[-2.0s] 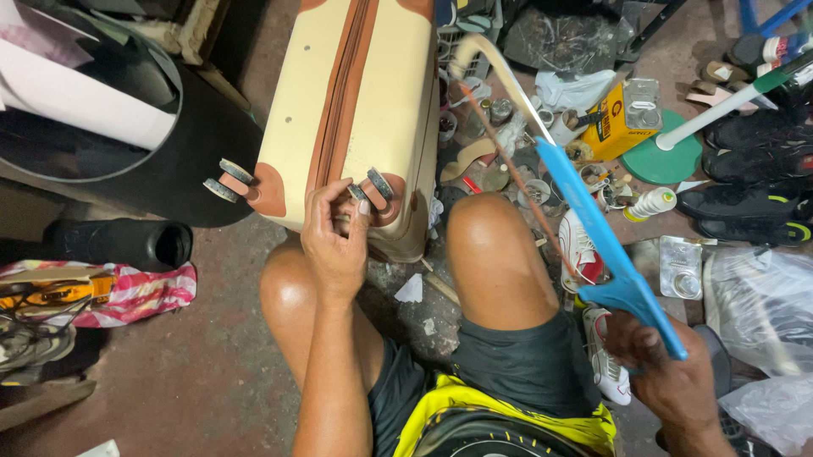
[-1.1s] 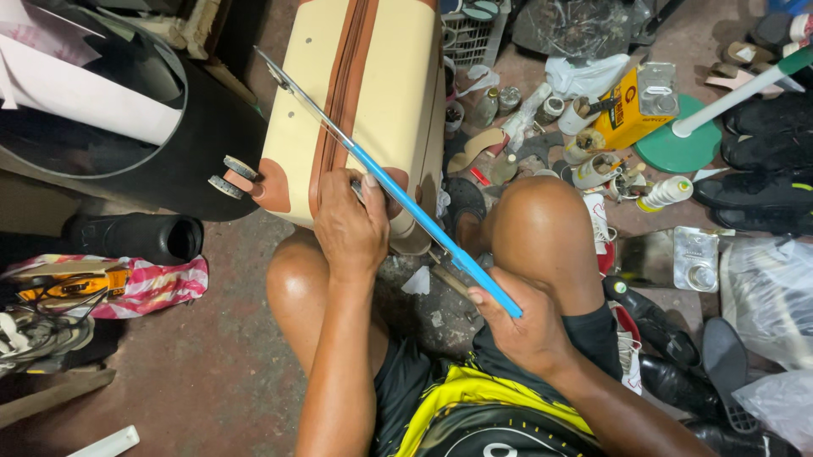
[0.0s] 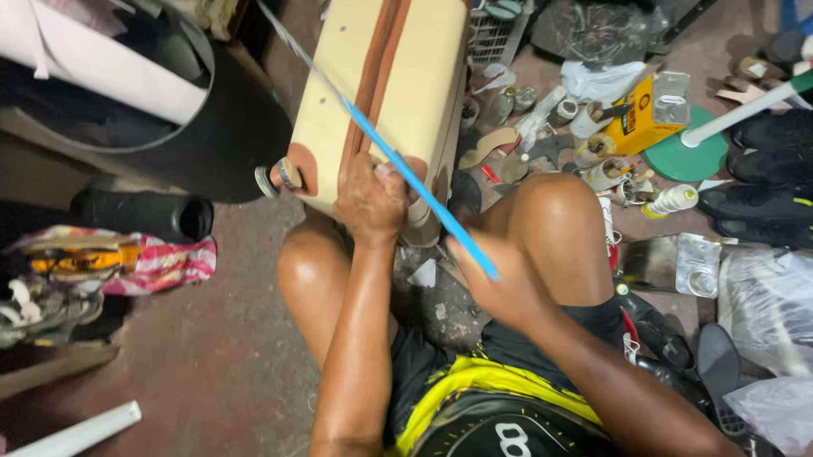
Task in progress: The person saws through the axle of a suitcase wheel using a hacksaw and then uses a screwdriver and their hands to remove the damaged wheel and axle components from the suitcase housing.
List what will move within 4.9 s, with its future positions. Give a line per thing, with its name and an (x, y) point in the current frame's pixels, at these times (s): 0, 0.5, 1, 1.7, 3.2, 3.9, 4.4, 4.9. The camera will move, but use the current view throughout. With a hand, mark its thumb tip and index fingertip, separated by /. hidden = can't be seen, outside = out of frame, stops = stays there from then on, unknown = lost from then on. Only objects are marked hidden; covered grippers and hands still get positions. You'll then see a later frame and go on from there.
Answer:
blue-handled hacksaw: (379, 142) (430, 209) (461, 233) (369, 114) (474, 231) (372, 104) (377, 118) (399, 142)
left hand: (388, 163)/(380, 174) (392, 165)/(385, 161) (394, 157)/(370, 141) (407, 166)/(382, 139) (396, 163)/(373, 136) (403, 159)/(389, 156) (411, 165)/(396, 174) (404, 163)/(391, 160)
right hand: (468, 265)/(478, 276) (495, 303)/(504, 321) (519, 329)/(521, 339) (449, 220)/(458, 237) (532, 328)/(537, 348) (457, 239)/(466, 257) (456, 239)/(469, 258) (468, 252)/(481, 274)

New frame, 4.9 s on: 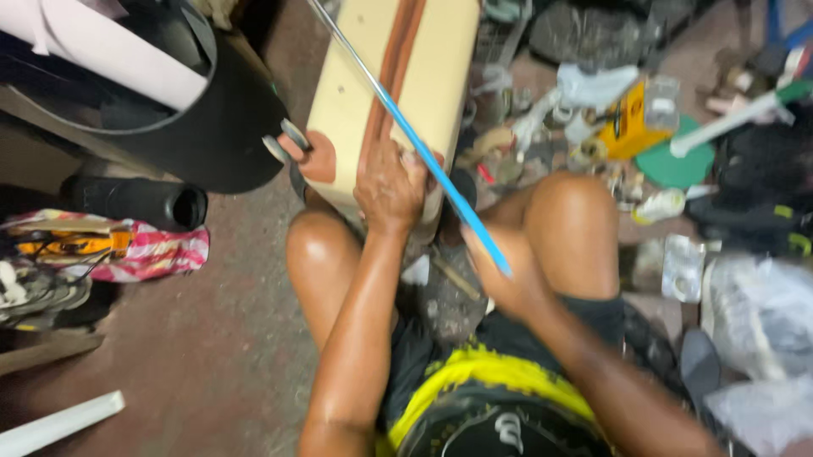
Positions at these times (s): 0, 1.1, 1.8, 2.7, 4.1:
blue-handled hacksaw: (409, 133) (567, 259) hidden hidden hidden
cream suitcase with brown trim: (394, 91) (406, 88) (415, 85) stops
worn suitcase caster wheel: hidden (406, 165) (419, 166) (411, 181) (409, 183)
left hand: (413, 154)/(400, 151) (368, 130)/(383, 130) (406, 140)/(422, 143) (399, 159)/(410, 148) (399, 136)/(420, 153)
right hand: (473, 242)/(484, 265) (592, 315)/(603, 327) (598, 297)/(600, 296) (425, 190)/(421, 167) (417, 217)/(423, 180)

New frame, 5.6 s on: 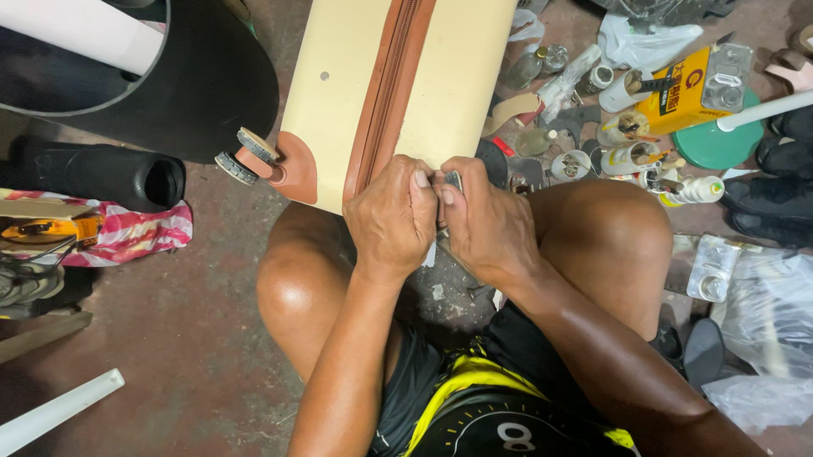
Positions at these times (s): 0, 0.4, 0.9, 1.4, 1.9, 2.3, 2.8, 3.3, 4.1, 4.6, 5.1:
blue-handled hacksaw: hidden hidden hidden hidden hidden hidden hidden (520, 275) (562, 295) (670, 194) (452, 191)
cream suitcase with brown trim: (396, 83) (404, 79) (393, 90) (401, 87) (399, 87) (409, 86) (410, 79) (460, 85) (428, 77) (422, 73) (413, 73)
worn suitcase caster wheel: (446, 184) (446, 197) (445, 190) (445, 196) (440, 188) (447, 199) (408, 197) (372, 198) (408, 187) (418, 177) (408, 180)
left hand: (421, 166)/(423, 177) (416, 166)/(425, 181) (415, 164)/(423, 184) (411, 168)/(418, 182) (409, 163)/(417, 178) (416, 170)/(420, 186) (365, 170)/(376, 178) (358, 198)/(347, 182) (414, 206)/(393, 165) (412, 199)/(389, 158) (412, 200)/(382, 164)
right hand: (446, 187)/(451, 165) (464, 188)/(451, 174) (446, 197)/(449, 174) (468, 181)/(442, 175) (451, 184)/(442, 172) (601, 185)/(607, 140) (548, 302)/(552, 297) (528, 316)/(540, 318) (570, 342)/(576, 333) (705, 355)/(682, 377) (546, 354)/(551, 358)

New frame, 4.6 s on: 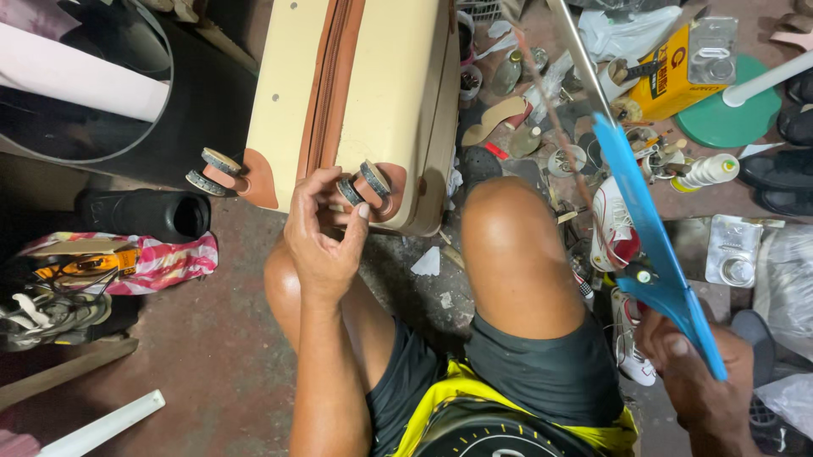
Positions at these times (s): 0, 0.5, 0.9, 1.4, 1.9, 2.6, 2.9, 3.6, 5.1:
blue-handled hacksaw: (625, 178) (403, 196) (392, 208) (406, 194) (390, 196) (425, 203) (376, 167) (395, 130) (402, 158)
cream suitcase with brown trim: (353, 95) (348, 96) (352, 91) (354, 93) (352, 95) (353, 86) (342, 81) (354, 86) (353, 95)
worn suitcase caster wheel: (365, 185) (359, 190) (355, 192) (364, 187) (364, 192) (383, 191) (350, 168) (400, 191) (385, 188)
left hand: (363, 206)/(334, 171) (365, 207)/(333, 177) (365, 205)/(338, 178) (366, 206)/(336, 180) (374, 205)/(344, 178) (390, 182)/(371, 184) (364, 160)/(344, 164) (397, 184)/(384, 186) (373, 176)/(368, 175)
right hand: (674, 339)/(662, 366) (501, 344)/(511, 349) (487, 333)/(489, 341) (501, 352)/(510, 354) (487, 333)/(496, 334) (501, 333)/(520, 350) (474, 283)/(498, 304) (462, 281)/(475, 302) (481, 300)/(497, 323)

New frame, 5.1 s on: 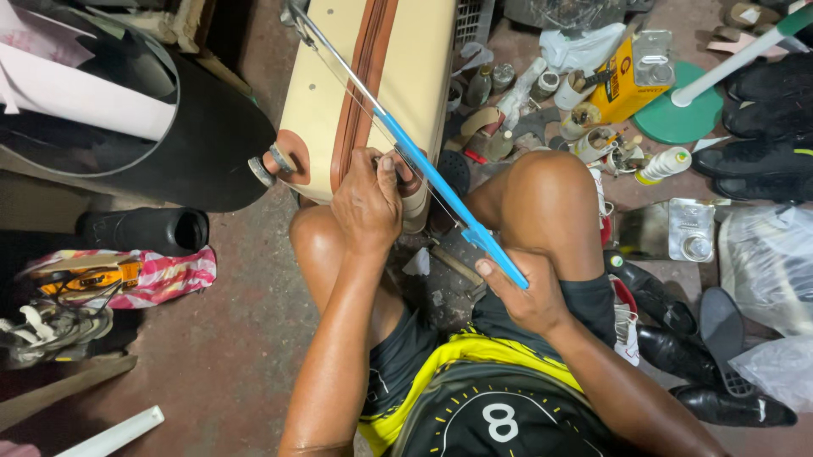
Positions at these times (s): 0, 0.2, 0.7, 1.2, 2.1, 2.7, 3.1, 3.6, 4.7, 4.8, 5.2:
blue-handled hacksaw: (406, 145) (411, 149) (410, 169) (415, 206) (472, 214) (407, 145) (438, 174) (385, 112) (465, 233) (457, 219) (485, 211)
cream suitcase with brown trim: (368, 86) (379, 82) (389, 88) (374, 108) (361, 95) (359, 90) (365, 89) (361, 78) (380, 105) (373, 88) (365, 94)
left hand: (386, 154)/(380, 158) (377, 152)/(380, 155) (382, 145)/(376, 156) (375, 145)/(360, 122) (387, 145)/(376, 147) (393, 155)/(382, 164) (395, 151)/(385, 160) (399, 153)/(389, 164) (397, 160)/(381, 151) (398, 159)/(384, 160) (399, 152)/(382, 143)
right hand: (482, 265)/(498, 287) (485, 270)/(494, 290) (489, 307)/(506, 322) (478, 308)/(499, 327) (532, 316)/(545, 339) (482, 249)/(495, 271) (501, 270)/(520, 295) (460, 219)/(486, 243) (514, 323)/(524, 341) (509, 318)/(518, 333) (546, 336)/(562, 363)

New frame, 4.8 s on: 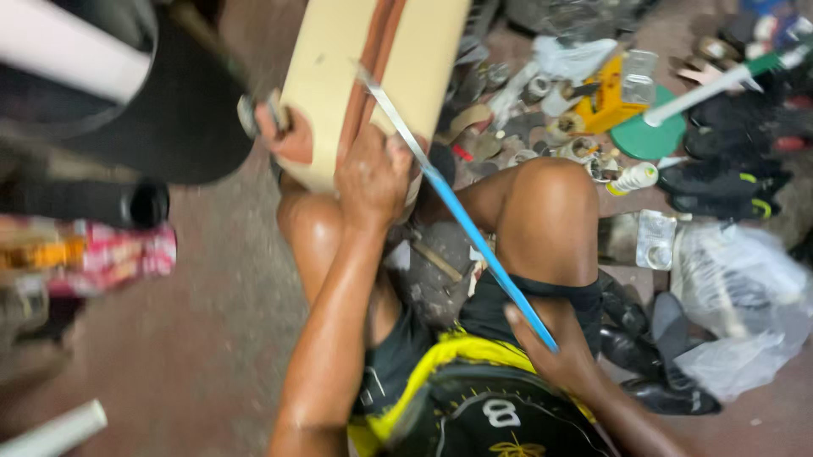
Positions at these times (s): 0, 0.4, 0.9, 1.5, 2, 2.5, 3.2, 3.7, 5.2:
blue-handled hacksaw: (453, 206) (476, 201) (451, 144) (382, 46) (616, 125) hidden hidden hidden hidden
cream suitcase with brown trim: (376, 70) (369, 74) (377, 53) (382, 44) (399, 54) (392, 60) (388, 72) (380, 68) (403, 60)
worn suitcase caster wheel: hidden hidden hidden (413, 125) (403, 140) (406, 142) (405, 141) (397, 143) (403, 149)
left hand: (397, 144)/(382, 144) (400, 136)/(383, 127) (409, 130)/(396, 137) (406, 134)/(393, 137) (375, 112)/(377, 113) (389, 90)/(409, 98) (380, 116)/(407, 111) (375, 115)/(400, 102) (407, 123)/(393, 112)
right hand: (502, 303)/(509, 317) (531, 322)/(545, 347) (507, 255)/(507, 267) (450, 183)/(463, 209) (617, 245)/(617, 256) (555, 323)/(563, 335) (575, 267)/(576, 271) (396, 190)/(405, 128) (393, 182)/(404, 135)

